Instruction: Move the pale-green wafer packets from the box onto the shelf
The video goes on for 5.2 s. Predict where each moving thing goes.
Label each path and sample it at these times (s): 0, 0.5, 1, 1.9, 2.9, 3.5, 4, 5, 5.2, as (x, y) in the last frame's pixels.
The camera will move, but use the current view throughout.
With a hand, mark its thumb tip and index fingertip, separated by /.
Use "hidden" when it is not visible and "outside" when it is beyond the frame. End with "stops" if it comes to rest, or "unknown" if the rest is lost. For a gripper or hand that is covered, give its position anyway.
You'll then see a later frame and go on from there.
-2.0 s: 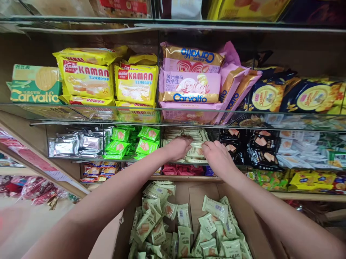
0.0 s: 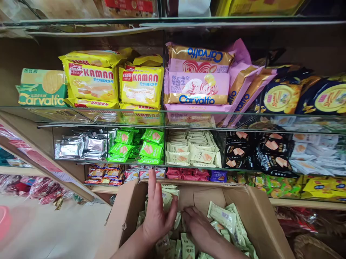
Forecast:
pale-green wafer packet: hidden hidden hidden (194, 198) (192, 205) (198, 208) (223, 156) (206, 154) (204, 155)
left hand: (176, 201)/(167, 190) (168, 166)/(131, 163) (190, 219)/(200, 204) (191, 197)/(194, 194) (188, 195)/(189, 189) (200, 216)/(196, 188) (196, 147)/(200, 144) (198, 155)/(203, 146) (199, 158)/(202, 146)
right hand: (193, 231)/(181, 219) (191, 241)/(180, 214) unknown

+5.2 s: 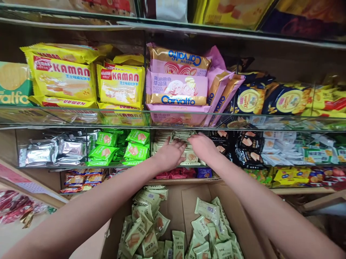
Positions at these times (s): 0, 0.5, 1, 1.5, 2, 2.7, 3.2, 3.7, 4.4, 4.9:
pale-green wafer packet: (208, 211) (208, 211) (208, 211) (208, 211) (208, 211) (204, 211) (201, 212) (182, 209) (167, 217) (169, 209)
left hand: (186, 159)/(189, 146) (188, 158)/(187, 145) (188, 158)/(185, 145) (189, 158)/(188, 144) (192, 156)/(188, 143) (179, 165)/(172, 146) (180, 221)/(188, 205) (181, 201)/(185, 197) (167, 188)/(169, 192) (174, 200)/(182, 208)
right hand: (195, 143)/(192, 145) (193, 140)/(193, 142) (196, 155)/(199, 151) (195, 156)/(196, 150) (196, 155)/(193, 147) (195, 187)/(190, 183) (209, 213)/(204, 213) (187, 207)/(183, 200) (185, 218)/(179, 213) (180, 201)/(180, 195)

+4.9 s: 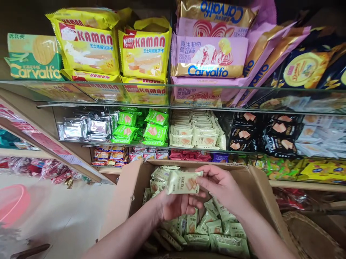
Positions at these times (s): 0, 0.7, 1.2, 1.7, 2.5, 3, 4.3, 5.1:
pale-green wafer packet: (184, 183) (204, 167) (199, 133) (182, 135) (193, 136) (194, 138) (186, 140) (184, 138)
pale-green wafer packet: hidden (222, 204) (222, 204) (222, 204) (222, 204) (222, 204) (222, 204) (220, 196)
left hand: (190, 176)/(197, 184) (177, 139)/(180, 139) (178, 133)/(181, 134) (178, 130)/(181, 132) (190, 143)/(191, 125) (185, 139)/(192, 128) (207, 126)/(195, 119) (215, 137)/(206, 122)
right hand: (197, 176)/(196, 172) (215, 172)/(212, 165) (209, 140)/(206, 136) (188, 136)/(189, 135) (196, 135)/(196, 128) (201, 136)/(198, 127) (204, 147)/(206, 133) (217, 210)/(209, 188)

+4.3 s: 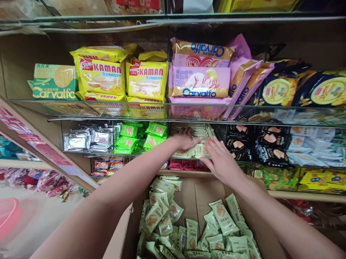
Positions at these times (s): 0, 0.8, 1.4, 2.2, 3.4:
pale-green wafer packet: (223, 217) (221, 208) (204, 198) (193, 199) (190, 200)
left hand: (204, 138)/(193, 130) (212, 147)/(203, 133) (204, 200)/(201, 177) (189, 189)/(190, 191) (195, 198)/(191, 192)
right hand: (201, 158)/(203, 144) (219, 224)/(210, 200) (211, 209)/(204, 185) (204, 198)/(203, 201) (193, 208)/(192, 206)

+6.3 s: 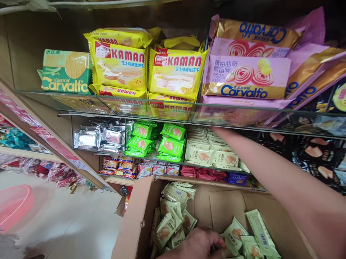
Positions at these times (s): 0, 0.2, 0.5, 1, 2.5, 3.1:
pale-green wafer packet: hidden hidden (210, 244) (211, 250) (214, 234) (215, 219)
left hand: (223, 255)/(231, 250) (220, 258)/(224, 251) outside outside/(218, 252) (221, 221)/(214, 219) (209, 205)/(210, 212)

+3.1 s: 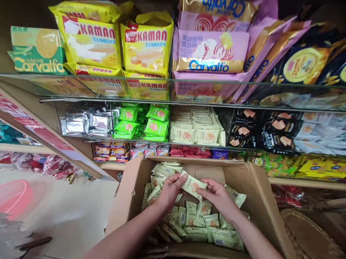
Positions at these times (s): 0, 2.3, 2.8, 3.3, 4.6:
pale-green wafer packet: (204, 209) (204, 209) (204, 209) (199, 214) (196, 188)
left hand: (188, 175)/(190, 181) (197, 198)/(199, 202) (193, 226)/(197, 219) (192, 213)/(197, 208) (193, 198)/(192, 167)

